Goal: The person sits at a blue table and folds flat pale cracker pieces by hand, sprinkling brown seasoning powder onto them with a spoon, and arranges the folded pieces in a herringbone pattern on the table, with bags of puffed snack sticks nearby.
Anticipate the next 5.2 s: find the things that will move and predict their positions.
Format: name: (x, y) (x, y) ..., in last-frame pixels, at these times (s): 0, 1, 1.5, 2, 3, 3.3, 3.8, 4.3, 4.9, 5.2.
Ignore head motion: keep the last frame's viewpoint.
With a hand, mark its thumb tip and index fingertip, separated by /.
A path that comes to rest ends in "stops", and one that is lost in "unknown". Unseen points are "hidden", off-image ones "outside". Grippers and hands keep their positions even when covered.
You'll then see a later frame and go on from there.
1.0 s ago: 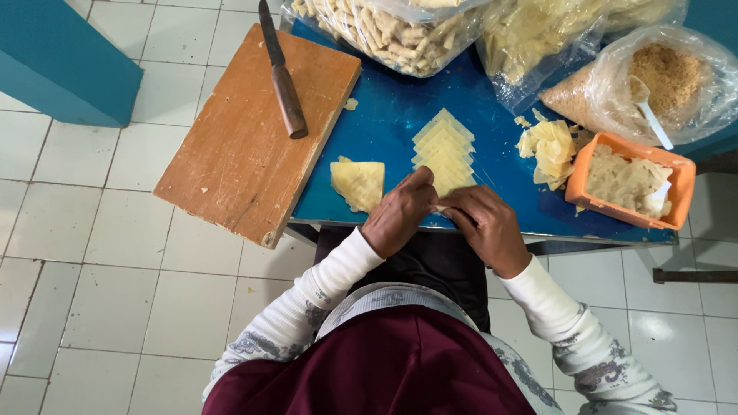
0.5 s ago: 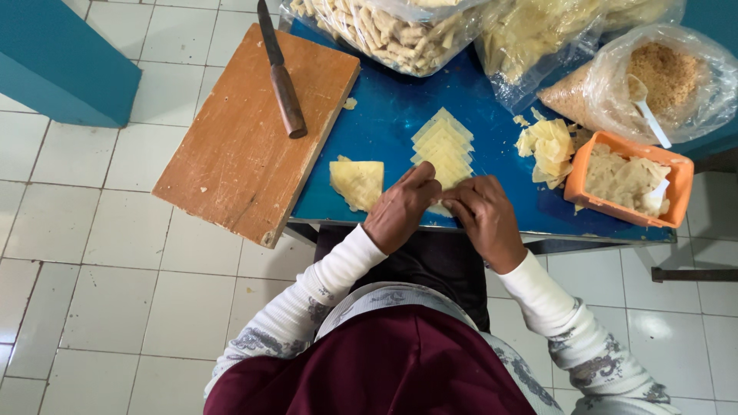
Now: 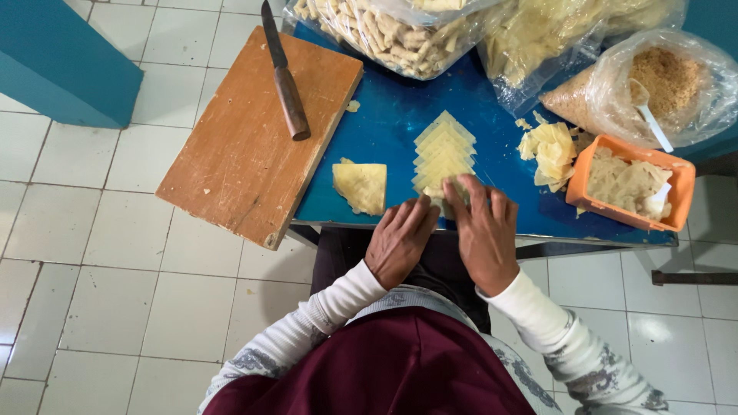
pale pastry wrapper roll: (439, 194) (480, 140) (469, 95) hidden hidden hidden hidden hidden hidden hidden
small white plastic seasoning spoon: (648, 115) (648, 115) (648, 115) (654, 113) (664, 108) (648, 121) (671, 110) (662, 113) (587, 138) (472, 192)
left hand: (429, 229)/(434, 204) (439, 234)/(439, 210) (441, 233)/(443, 209) (438, 232)/(440, 208) (423, 205)/(412, 197) (417, 204)/(410, 196) (417, 204)/(416, 198) (418, 202)/(420, 199) (420, 204)/(420, 193) (424, 205)/(421, 189)
right hand: (461, 209)/(446, 183) (492, 132)/(480, 106) (484, 88)/(474, 78) unknown

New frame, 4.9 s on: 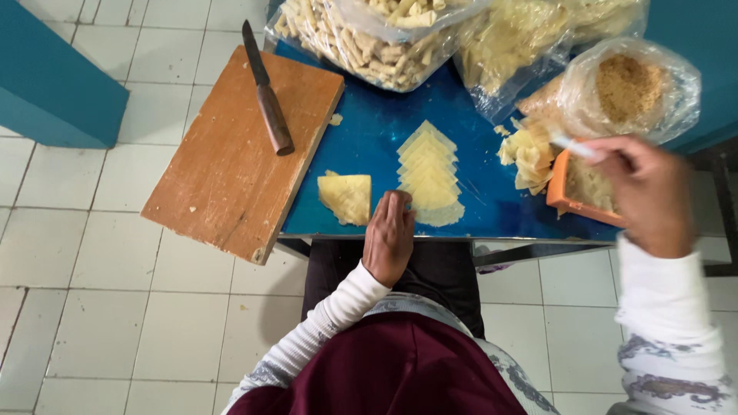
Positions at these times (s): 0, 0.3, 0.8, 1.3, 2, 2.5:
small white plastic seasoning spoon: (565, 142) (459, 198) (448, 205) (548, 169) (616, 114) (616, 114)
left hand: (409, 212)/(408, 201) (412, 213)/(409, 197) (418, 209)/(410, 185) (421, 210)/(416, 186) (425, 228)/(420, 194) (428, 228)/(423, 197)
right hand: (597, 157)/(592, 147) (491, 201)/(486, 193) (490, 211)/(479, 206) (574, 184)/(567, 180) (474, 212)/(476, 196) (460, 215)/(460, 196)

